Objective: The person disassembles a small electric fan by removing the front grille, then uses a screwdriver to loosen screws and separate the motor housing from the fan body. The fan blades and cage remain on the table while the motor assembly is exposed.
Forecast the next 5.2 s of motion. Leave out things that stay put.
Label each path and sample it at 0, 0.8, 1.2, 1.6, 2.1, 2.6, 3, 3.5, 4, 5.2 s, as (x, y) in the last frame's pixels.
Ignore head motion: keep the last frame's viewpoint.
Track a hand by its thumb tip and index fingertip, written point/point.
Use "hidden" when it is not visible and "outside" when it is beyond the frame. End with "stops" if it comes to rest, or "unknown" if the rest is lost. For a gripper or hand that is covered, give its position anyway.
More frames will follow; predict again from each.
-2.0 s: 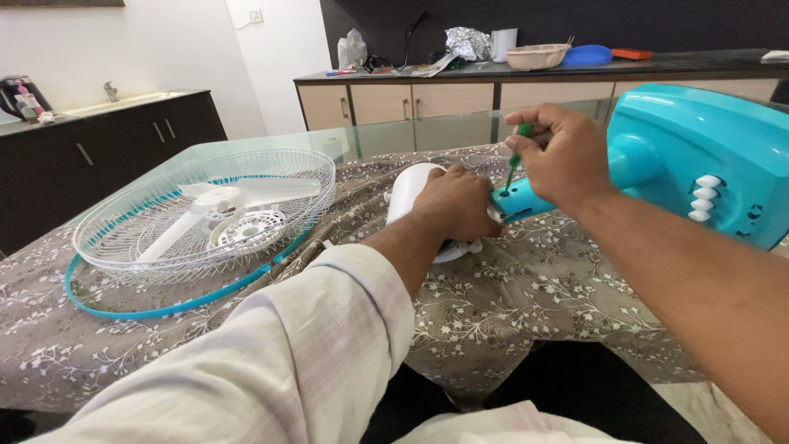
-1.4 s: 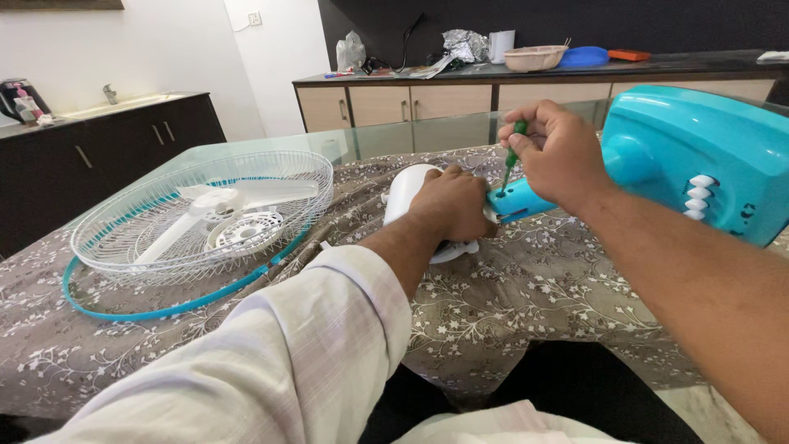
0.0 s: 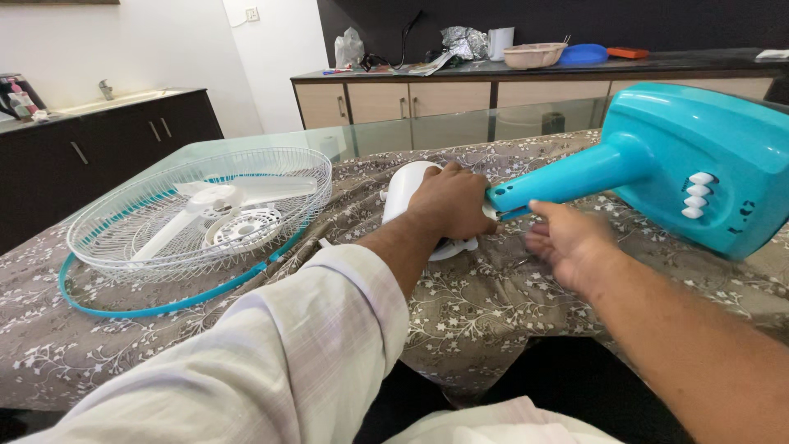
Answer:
green-handled screwdriver: hidden hidden hidden hidden hidden hidden (577, 255) (568, 158) (524, 144) (521, 154)
white plastic motor cover: (407, 194) (406, 198) (407, 196) (406, 194) (427, 196) stops
left hand: (493, 234)/(480, 195) (494, 237)/(480, 200) (491, 233)/(490, 195) (501, 205)/(498, 187) (532, 231)/(532, 235) (519, 218)/(527, 219) (519, 217)/(527, 216) (521, 216)/(530, 220) (522, 216)/(531, 220) (524, 216)/(536, 222)
right hand: (533, 202)/(538, 212) (530, 181)/(492, 207) (535, 183)/(491, 210) (529, 185)/(493, 206) (538, 196)/(529, 212) (548, 247)/(575, 239) (571, 244)/(589, 227) (571, 152)/(600, 112) (521, 143)/(542, 104) (517, 135)/(527, 116)

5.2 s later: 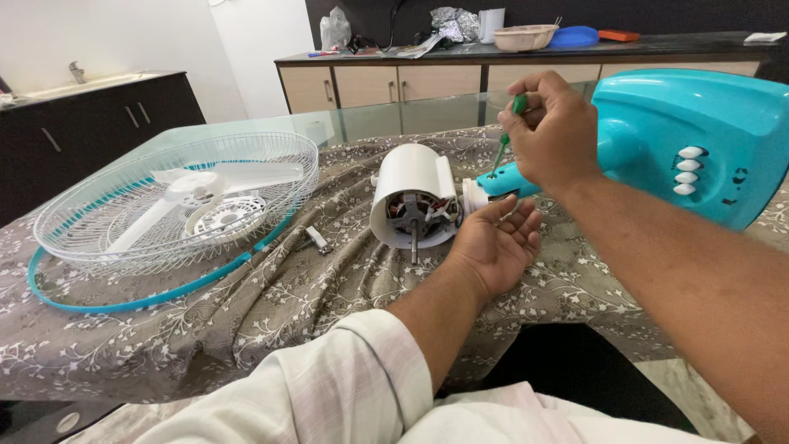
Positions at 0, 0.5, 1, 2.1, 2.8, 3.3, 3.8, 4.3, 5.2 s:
green-handled screwdriver: (508, 133) (504, 136) (502, 135) hidden hidden hidden hidden hidden (595, 260)
left hand: (511, 198)/(523, 204) (509, 197)/(520, 203) (507, 198)/(517, 199) (508, 195)/(513, 191) (505, 190)/(512, 187) (480, 181)/(510, 187) (470, 176)/(510, 184) (477, 182)/(513, 192) (553, 248)/(527, 230)
right hand: (504, 114)/(515, 94) (505, 119)/(511, 98) (502, 115)/(498, 101) (509, 174)/(513, 166) (498, 180)/(495, 164) (485, 189)/(494, 172) (486, 178)/(490, 166) (496, 156)/(505, 156) (594, 188)/(585, 202)

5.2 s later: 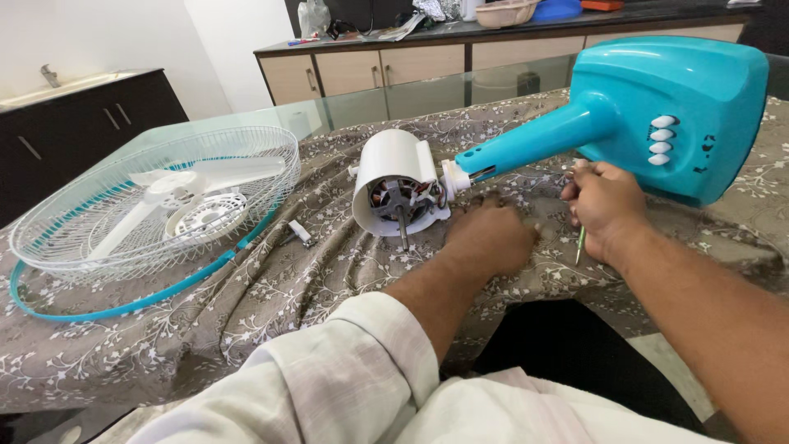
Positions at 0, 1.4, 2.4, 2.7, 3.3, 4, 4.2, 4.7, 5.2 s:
green-handled screwdriver: (582, 237) (565, 209) (573, 210) (569, 213) (567, 210) (545, 197) (509, 216) (429, 219) (263, 239)
metal bolt: hidden (518, 206) (295, 217) (307, 251) stops
small metal nut: hidden hidden hidden (278, 245) (284, 251) (290, 258) stops
left hand: (537, 227)/(511, 210) (520, 185)/(528, 189) (275, 185)/(301, 198) (243, 198)/(278, 212) (259, 197)/(275, 210) (374, 217)/(372, 227) (399, 221)/(392, 236) (409, 234)/(403, 243) (254, 249)/(249, 252)
right hand: (578, 163)/(570, 178) (525, 183)/(528, 186) (534, 193)/(539, 197) (528, 195)/(532, 199) (526, 194)/(530, 196) (546, 180)/(553, 179) (498, 204)/(528, 197) (432, 218)/(459, 192) (460, 236)/(476, 237)

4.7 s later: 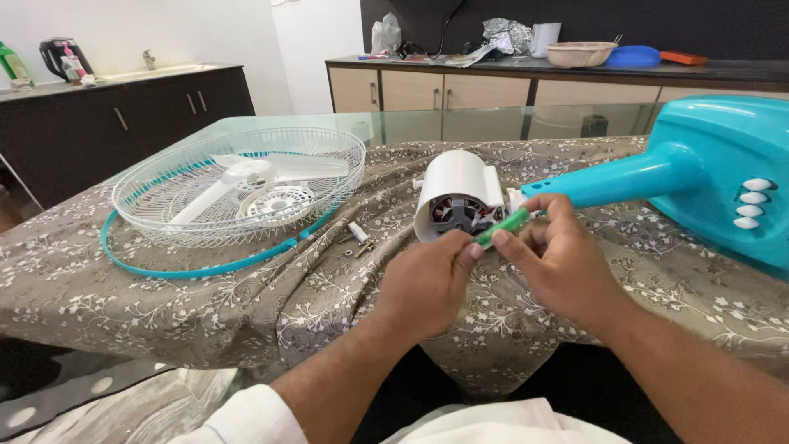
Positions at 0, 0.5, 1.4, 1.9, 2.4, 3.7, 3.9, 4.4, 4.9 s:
green-handled screwdriver: (489, 237) (323, 232) (324, 239) (329, 249) stops
white plastic motor cover: (459, 183) (459, 183) (459, 183) (459, 183) (466, 191) (451, 172) (443, 171) (437, 179) (436, 179)
metal fan motor: (460, 216) (460, 216) (460, 216) (460, 216) (467, 221) (476, 209) (470, 210) (474, 212) (471, 220)
left hand: (479, 246)/(468, 254) (320, 239)/(313, 241) (336, 242)/(319, 241) (410, 200)/(422, 214) (439, 179)/(445, 199) (427, 168)/(437, 169) (406, 174)/(437, 179) (387, 181)/(432, 177) (384, 181)/(436, 174)
right hand: (498, 235)/(525, 214) (518, 257)/(532, 262) (514, 263)/(531, 266) (510, 271)/(528, 270) (459, 235)/(469, 275) (480, 234)/(477, 254) (481, 234)/(480, 255) (491, 231)/(490, 252) (466, 246)/(459, 259)

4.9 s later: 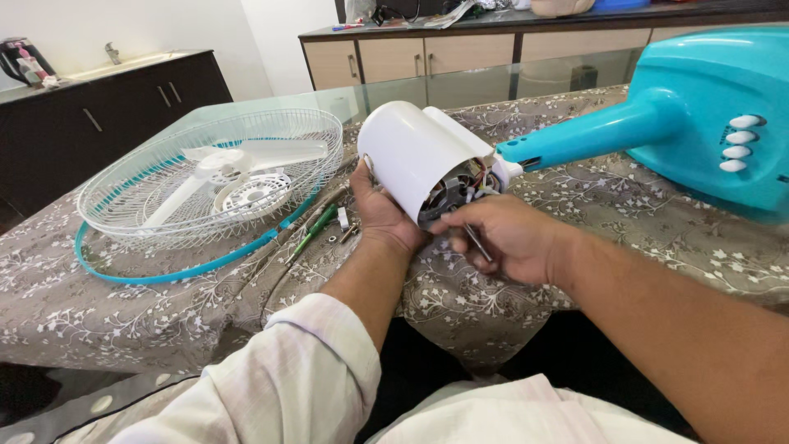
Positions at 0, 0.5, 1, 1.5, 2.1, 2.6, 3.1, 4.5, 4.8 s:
white plastic motor cover: (415, 150) (422, 150) (429, 152) (432, 147) (435, 142) (449, 148) (483, 145) (440, 115) (370, 112)
metal fan motor: (455, 191) (461, 191) (466, 189) (471, 190) (483, 184) (490, 191) (501, 191) (493, 166) (484, 163)
left hand: (360, 158)/(416, 146) (356, 154)/(421, 150) (371, 149)/(420, 137) (371, 146)/(423, 141) (370, 145)/(429, 145) (405, 143)/(446, 152) (458, 134)/(461, 166) (438, 121)/(417, 142) (367, 106)/(353, 133)
right hand: (451, 220)/(444, 234) (455, 204)/(460, 222) (450, 203)/(459, 228) (452, 195)/(455, 226) (455, 191)/(472, 217) (458, 195)/(473, 218) (471, 188)/(486, 215) (475, 182)/(494, 212) (477, 184)/(497, 215)

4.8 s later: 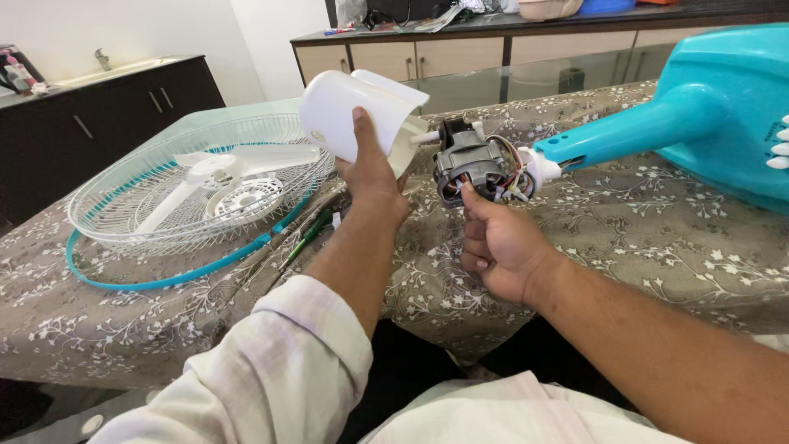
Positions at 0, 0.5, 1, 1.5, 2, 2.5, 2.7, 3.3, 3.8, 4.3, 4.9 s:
green-handled screwdriver: (306, 241) (306, 241) (306, 241) (306, 241) (306, 241) (306, 241) (306, 241) (306, 241) (306, 241) (306, 241) (305, 213)
white plastic motor cover: (361, 116) (391, 145) (404, 125) stops
metal fan motor: (475, 165) (484, 185) (482, 182) (481, 184) (481, 181) (483, 177) (482, 176) (440, 172) (445, 175) (448, 175) (447, 183)
turquoise fan base: (732, 115) (732, 115) (732, 115) (732, 115) (732, 115) (732, 115) (773, 108) (756, 112) (743, 117) (735, 118) (722, 123)
left hand: (358, 110)/(344, 136) (405, 160)/(366, 170) (413, 166)/(380, 171) (459, 169)/(419, 180) (465, 186)/(460, 220) (465, 162)/(497, 205) (468, 161)/(485, 197) (425, 161)/(433, 191) (436, 164)/(459, 200) (449, 183)/(450, 201) (323, 212)/(317, 210)
right hand: (468, 186)/(488, 217) (471, 193)/(485, 215) (454, 205)/(462, 220) (530, 164)/(537, 205) (606, 154)/(619, 174) (616, 152)/(604, 181) (616, 150)/(600, 189) (569, 164)/(577, 184) (571, 176)/(589, 184) (558, 183)/(572, 192) (549, 192)/(563, 200)

